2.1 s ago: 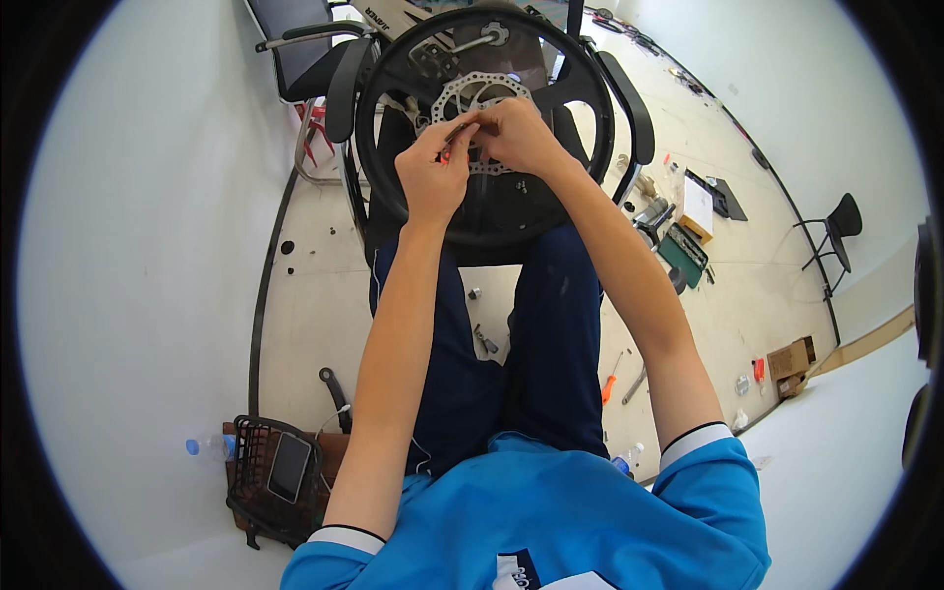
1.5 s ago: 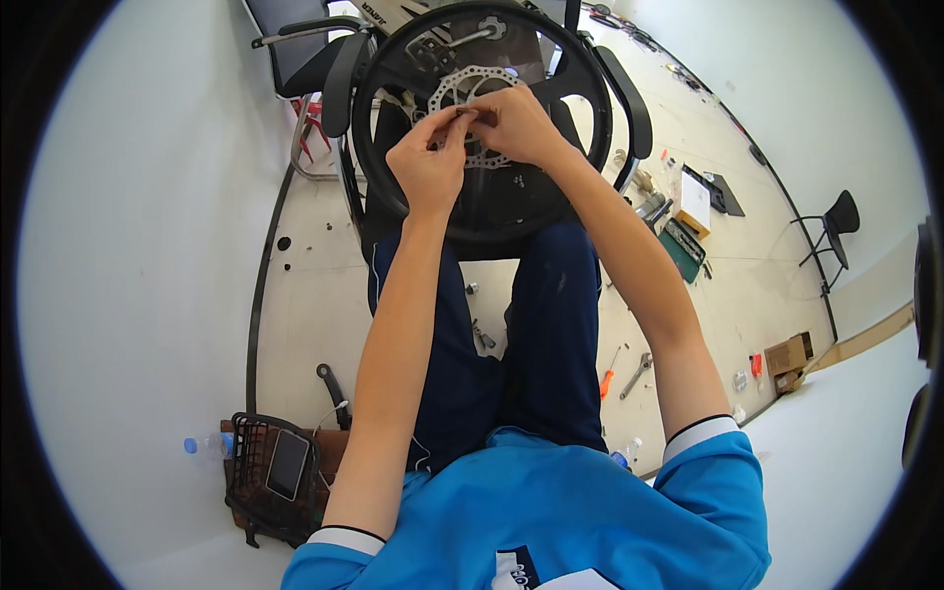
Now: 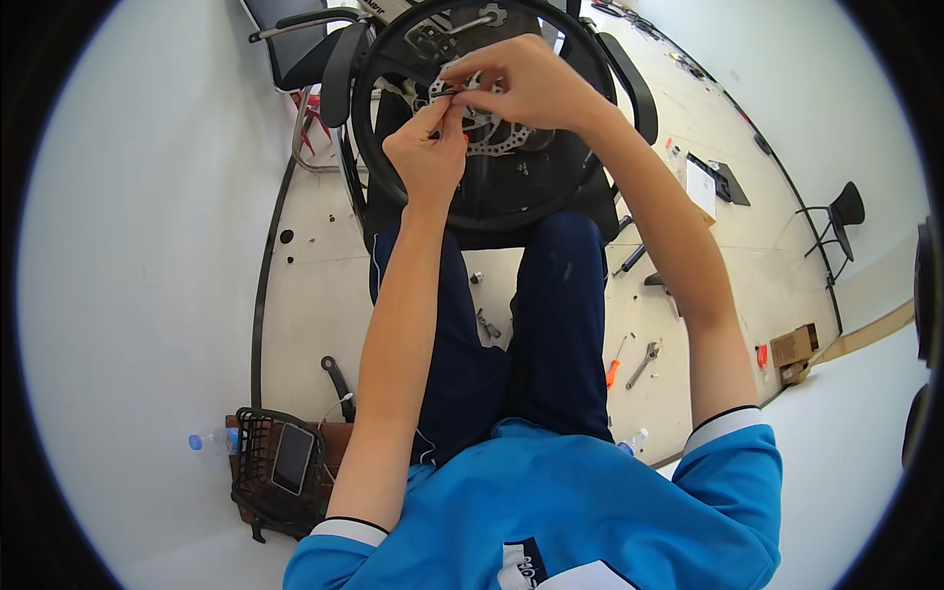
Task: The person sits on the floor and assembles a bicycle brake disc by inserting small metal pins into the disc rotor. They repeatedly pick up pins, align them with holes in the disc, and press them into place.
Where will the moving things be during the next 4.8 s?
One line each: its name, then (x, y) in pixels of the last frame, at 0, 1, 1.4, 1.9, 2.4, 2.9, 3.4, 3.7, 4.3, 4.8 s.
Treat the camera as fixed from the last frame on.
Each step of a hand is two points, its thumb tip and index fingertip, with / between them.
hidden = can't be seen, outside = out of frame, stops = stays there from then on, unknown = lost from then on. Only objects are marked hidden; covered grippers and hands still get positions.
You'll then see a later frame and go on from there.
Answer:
black L-shaped hex key: (448, 87) (470, 124) (460, 111) (463, 101) (437, 107) (406, 114) (418, 106) (424, 94) (424, 92) (432, 92)
left hand: (457, 104)/(451, 94) (475, 128)/(471, 122) (477, 120)/(472, 115) (465, 110)/(458, 109) (467, 104)/(456, 110) (439, 101)/(428, 114) (448, 95)/(438, 105) (452, 92)/(443, 102) (450, 89)/(440, 99) (460, 93)/(450, 102)
right hand: (466, 96)/(455, 81) (497, 140)/(473, 129) (464, 113)/(452, 110) (472, 113)/(466, 94) (473, 117)/(476, 110) (512, 121)/(519, 112) (522, 177)/(522, 175) (527, 179)/(529, 175) (529, 170)/(528, 161) (441, 86)/(440, 69)

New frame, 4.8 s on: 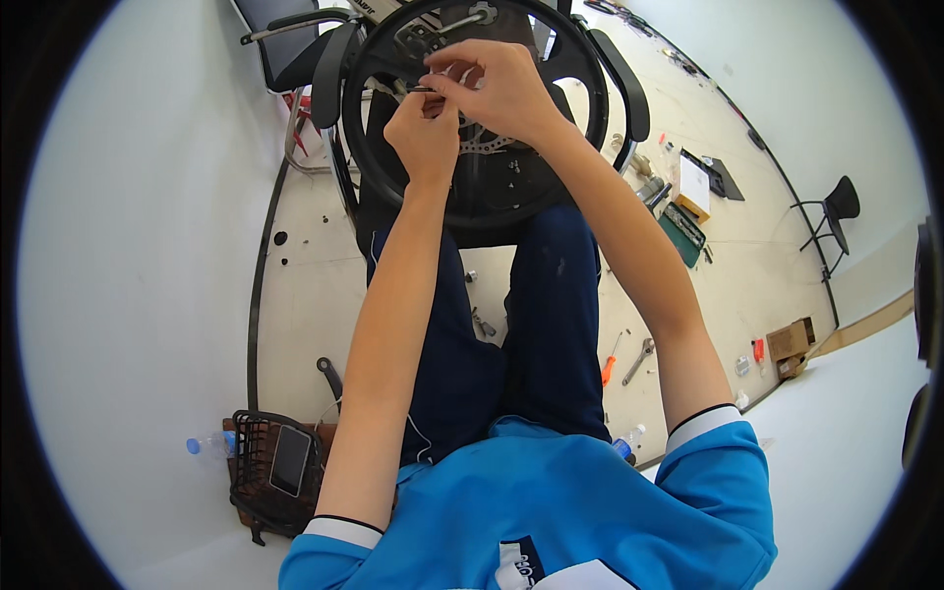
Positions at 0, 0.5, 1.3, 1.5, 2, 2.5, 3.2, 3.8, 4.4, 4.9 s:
black L-shaped hex key: (425, 88) (457, 80) (453, 79) (441, 70) (452, 68) (451, 72) (456, 61) (426, 88) (415, 87) (433, 81)
left hand: (453, 89)/(443, 98) (463, 89)/(455, 80) (461, 90)/(454, 82) (458, 82)/(448, 76) (458, 83)/(454, 78) (461, 86)/(459, 76) (461, 87)/(455, 77) (452, 82)/(443, 82) (448, 83)/(441, 87) (464, 76)/(454, 81)
right hand: (434, 81)/(433, 65) (472, 77)/(448, 73) (459, 84)/(448, 75) (444, 74)/(445, 68) (456, 74)/(456, 63) (452, 79)/(446, 68) (462, 76)/(450, 63) (462, 98)/(465, 90) (518, 186)/(517, 180) (510, 175)/(509, 170)

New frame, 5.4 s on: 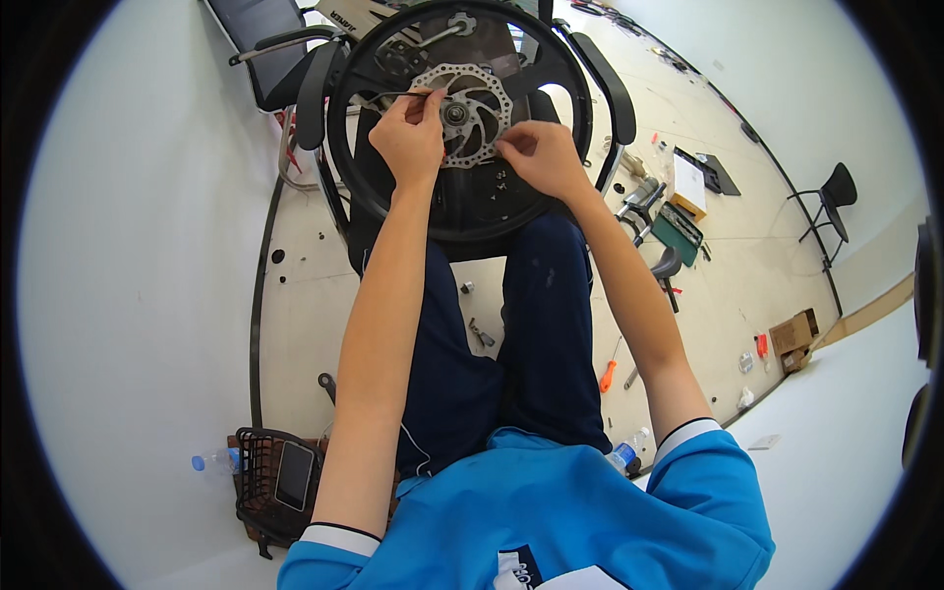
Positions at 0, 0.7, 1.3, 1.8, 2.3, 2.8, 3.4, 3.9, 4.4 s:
black L-shaped hex key: (411, 93) (413, 89) (451, 74) (442, 76) (452, 74) stops
left hand: (441, 91)/(434, 96) (447, 96)/(441, 86) (456, 93)/(449, 85) (445, 88)/(441, 79) (449, 88)/(444, 78) (451, 89)/(446, 84) stops
right hand: (502, 146)/(507, 142) (401, 102)/(416, 80) (447, 66)/(437, 64) (440, 87)/(445, 76) (447, 83)/(452, 69) (446, 87)/(449, 71) (446, 85)/(445, 64) (447, 83)/(447, 67) (453, 85)/(448, 72)

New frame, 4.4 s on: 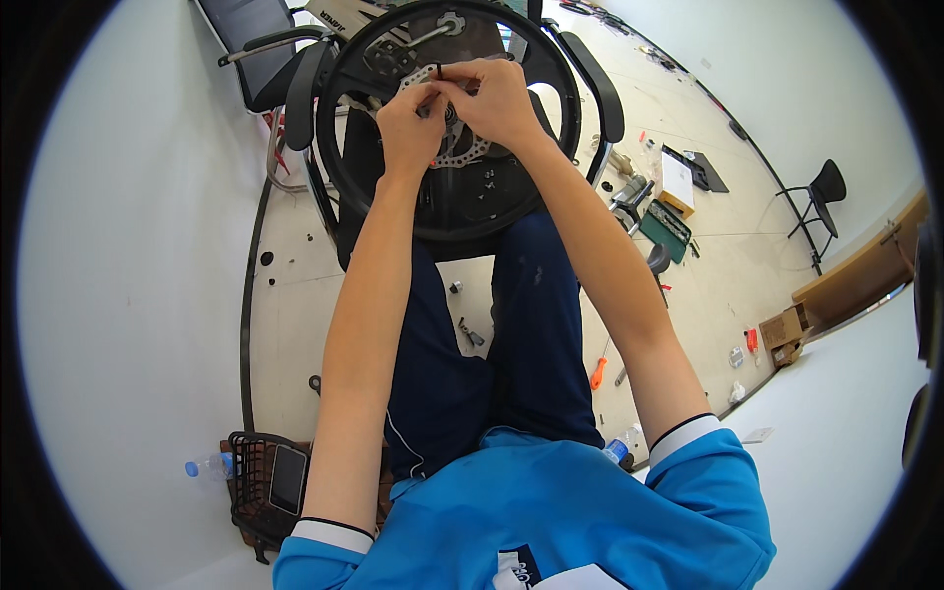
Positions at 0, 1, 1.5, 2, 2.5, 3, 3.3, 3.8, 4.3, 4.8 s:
black L-shaped hex key: (440, 74) (472, 69) (545, 105) (499, 205) (494, 170) (498, 164) (511, 161) (557, 214) (610, 230) (607, 231)
left hand: (440, 92)/(440, 82) (437, 100)/(440, 88) (429, 97)/(434, 88) (490, 181)/(501, 180) (437, 150)/(439, 143) (448, 159)/(446, 154) (459, 163)/(457, 159) (495, 218)/(498, 206) (504, 232)/(501, 201) (499, 224)/(495, 204)
right hand: (442, 84)/(437, 72) (464, 74)/(461, 66) (531, 101)/(523, 102) (508, 170)/(490, 172) (498, 150)/(485, 153) (504, 145)/(485, 147) (527, 141)/(506, 141) (581, 183)/(565, 185) (634, 201)/(619, 199) (632, 202)/(617, 201)

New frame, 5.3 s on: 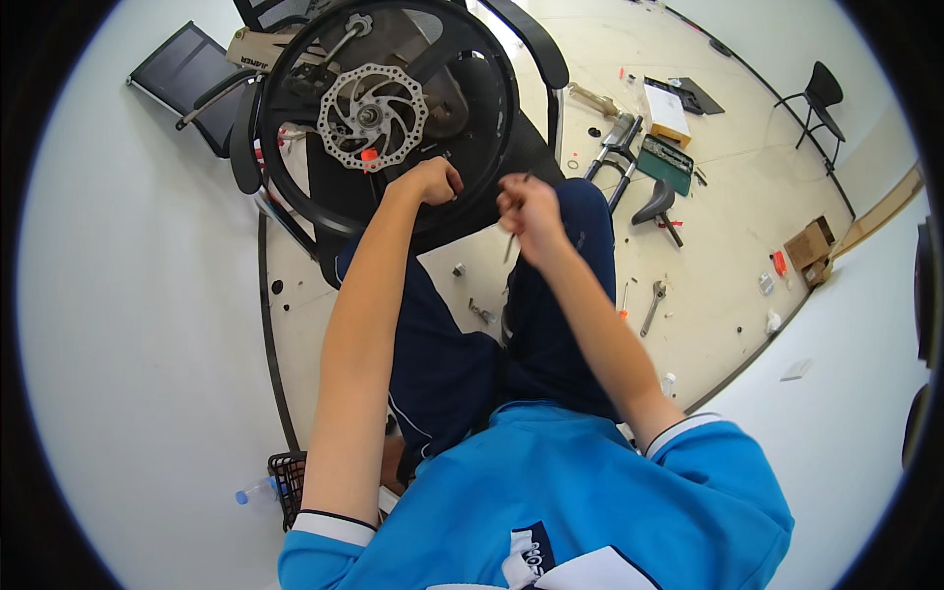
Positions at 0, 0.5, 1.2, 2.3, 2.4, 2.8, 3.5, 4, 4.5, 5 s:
black L-shaped hex key: (513, 229) (490, 207) (487, 203) (501, 229) (501, 228) (501, 228) (500, 227) (500, 228) (503, 230) (500, 238)
left hand: (442, 195)/(454, 191) (440, 199)/(441, 182) (449, 189)/(451, 186) (471, 208)/(463, 178) (472, 207)/(464, 179) (469, 211)/(449, 189) (467, 205)/(446, 203) (440, 176)/(441, 155) (455, 184)/(420, 150) (452, 157)/(404, 151)
right hand: (508, 179)/(506, 181) (468, 206)/(477, 203) (471, 205)/(475, 201) (492, 212)/(497, 217) (491, 213)/(496, 218) (486, 217)/(491, 222) (482, 220)/(486, 224) (482, 220)/(487, 225) (485, 220)/(489, 225) (480, 228)/(485, 232)

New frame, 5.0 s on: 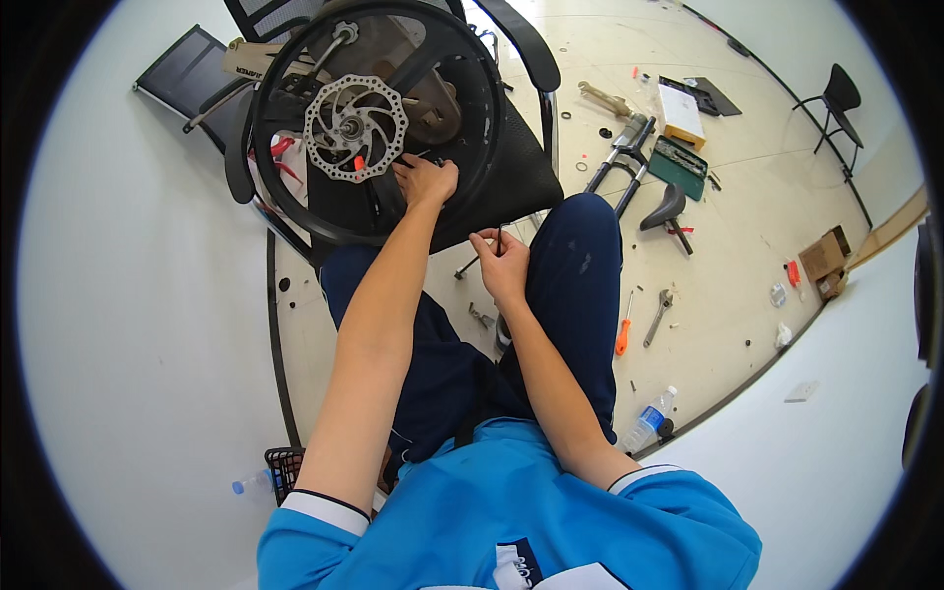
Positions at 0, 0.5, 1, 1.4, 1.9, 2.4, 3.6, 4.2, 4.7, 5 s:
black L-shaped hex key: (491, 246) (483, 242) (510, 224) (598, 124) (613, 144) (594, 142) hidden hidden hidden hidden
hex key set in red holder: (358, 165) (358, 165) (358, 165) (378, 162) (353, 167) (389, 160) hidden hidden hidden hidden
left hand: (446, 163)/(399, 157) (453, 171)/(430, 160) (360, 196)/(358, 194) (400, 178)/(379, 171) (374, 183)/(355, 181) (399, 189)/(391, 181) (435, 218)/(437, 170) (442, 193)/(443, 170) (449, 184)/(450, 173) (440, 187)/(439, 179)
right hand: (471, 236)/(477, 240) (467, 233)/(471, 238) (499, 205)/(502, 208) (582, 108)/(582, 112) (591, 127)/(593, 130) (571, 140)/(575, 144) (480, 139)/(486, 131) (464, 153)/(462, 143) (467, 185)/(467, 173) (464, 176)/(463, 170)

